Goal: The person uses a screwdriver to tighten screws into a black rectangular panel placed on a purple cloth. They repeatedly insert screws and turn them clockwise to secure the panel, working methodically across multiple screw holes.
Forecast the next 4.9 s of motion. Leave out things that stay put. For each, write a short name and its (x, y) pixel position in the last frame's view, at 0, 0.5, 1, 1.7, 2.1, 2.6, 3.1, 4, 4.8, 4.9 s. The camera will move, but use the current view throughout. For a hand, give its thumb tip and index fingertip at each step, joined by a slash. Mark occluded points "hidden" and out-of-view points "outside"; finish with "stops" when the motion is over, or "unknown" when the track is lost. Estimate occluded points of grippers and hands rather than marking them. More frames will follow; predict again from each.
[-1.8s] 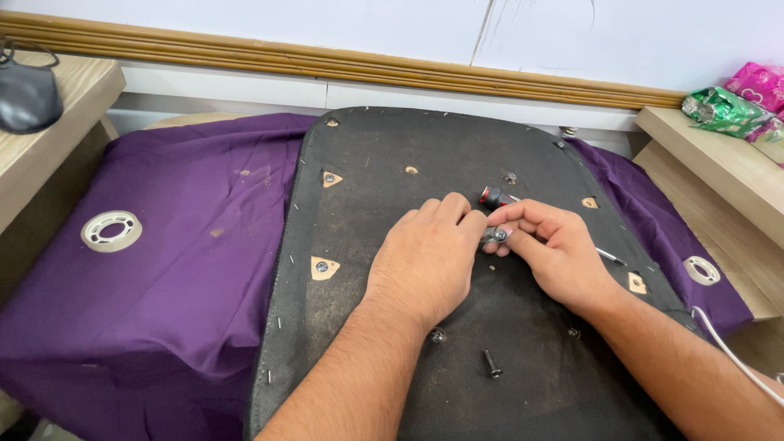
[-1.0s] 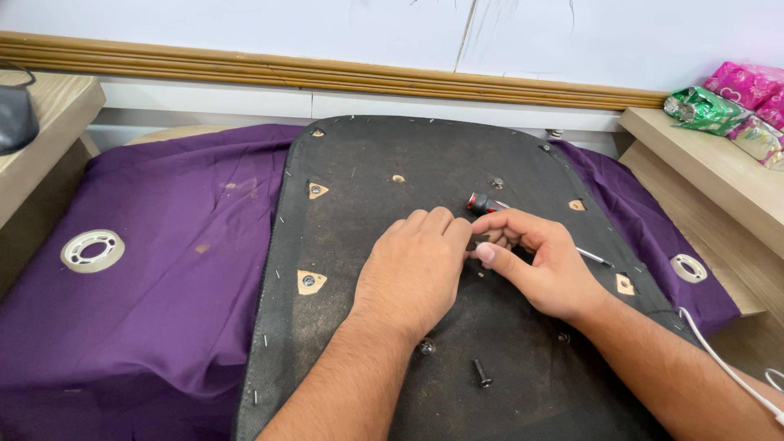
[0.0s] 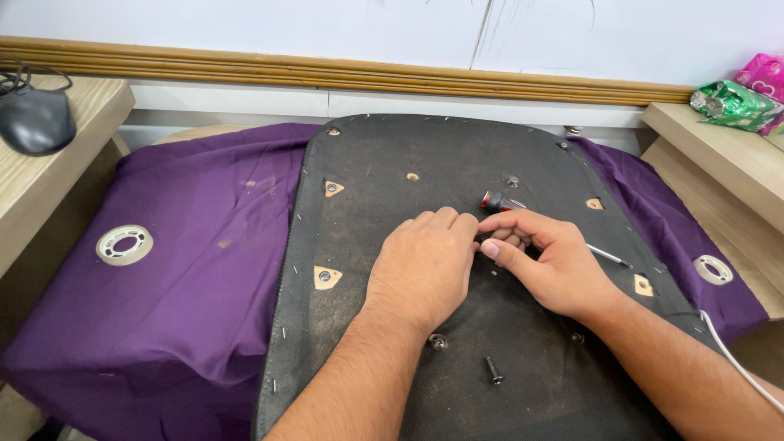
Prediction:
red and black screwdriver: (503, 205) (503, 205) (503, 205) (503, 205) (503, 205) (527, 218) (530, 215) (524, 213) stops
small thin hex key: hidden (477, 240) (477, 239) hidden hidden hidden hidden (478, 223) stops
left hand: (469, 249)/(463, 239) (470, 248)/(462, 242) (469, 248)/(458, 245) (482, 258)/(475, 235) (490, 254)/(477, 240) (475, 242)/(464, 232) (469, 250)/(462, 216) (460, 242)/(455, 242) (456, 246)/(453, 245) (454, 244)/(453, 241)
right hand: (490, 250)/(482, 229) (489, 246)/(482, 234) (487, 246)/(483, 239) (499, 235)/(491, 221) (496, 240)/(488, 224) (522, 230)/(534, 207) (525, 225)/(523, 207) (479, 237)/(472, 248) (478, 237)/(477, 230) (475, 233)/(466, 240)

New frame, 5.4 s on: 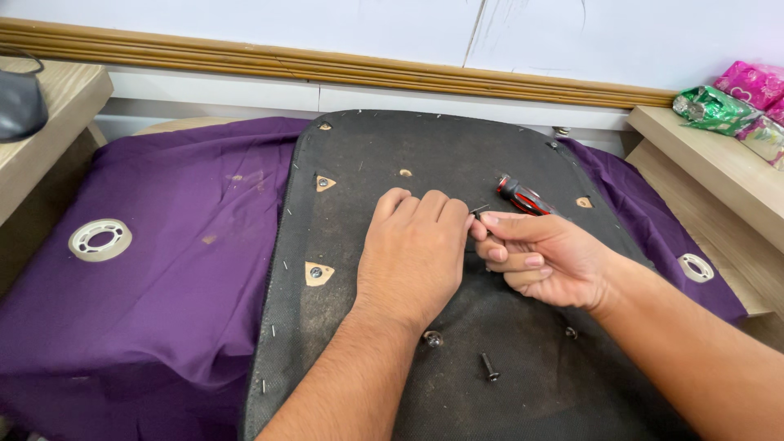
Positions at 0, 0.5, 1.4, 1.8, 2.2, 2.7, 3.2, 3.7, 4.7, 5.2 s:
black screw: hidden hidden hidden hidden hidden hidden hidden hidden (483, 206) (479, 229)
small thin hex key: (478, 211) (466, 212) (467, 209) (476, 206) (467, 210) (476, 205) (461, 209) (469, 211) (457, 214) (452, 220)
left hand: (457, 224)/(456, 227) (452, 234)/(452, 231) (457, 224)/(449, 230) (458, 222)/(458, 219) (449, 234)/(446, 227) (455, 219)/(454, 216) (448, 232)/(441, 234) (445, 229)/(444, 232) (434, 232)/(427, 235) (430, 240)/(431, 227)
right hand: (492, 217)/(488, 233) (473, 227)/(468, 237) (467, 220)/(469, 246) (488, 213)/(494, 223) (470, 217)/(462, 243) (490, 206)/(493, 224) (475, 214)/(479, 235) (480, 216)/(482, 232) (487, 219)/(481, 208) (480, 237)/(481, 219)

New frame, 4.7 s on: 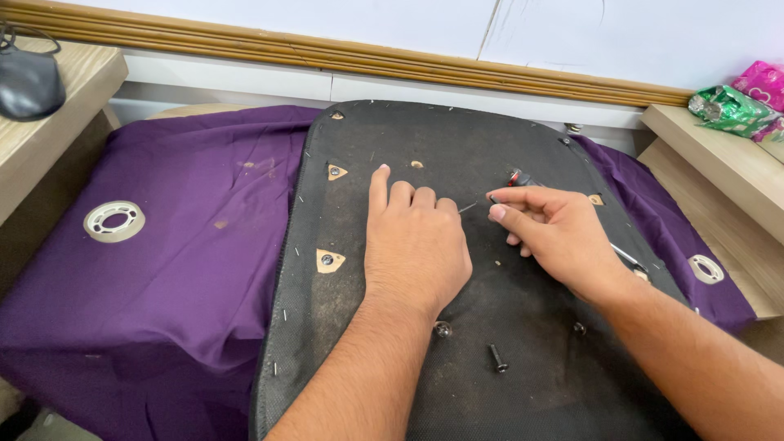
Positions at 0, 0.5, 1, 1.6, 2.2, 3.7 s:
red and black screwdriver: (527, 181) (527, 181) (527, 181) (527, 181) (527, 181) (525, 230)
black screw: (494, 201) (489, 224) (501, 216) hidden hidden hidden
left hand: (444, 225)/(437, 228) (440, 233)/(440, 220) (441, 232)/(437, 218) (446, 233)/(444, 213) (472, 229)/(472, 223) (493, 227)/(480, 195)
right hand: (498, 213)/(491, 203) (490, 231)/(491, 214) (501, 222)/(502, 206) (507, 216)/(505, 205) (495, 233)/(490, 199) (491, 227)/(484, 190)

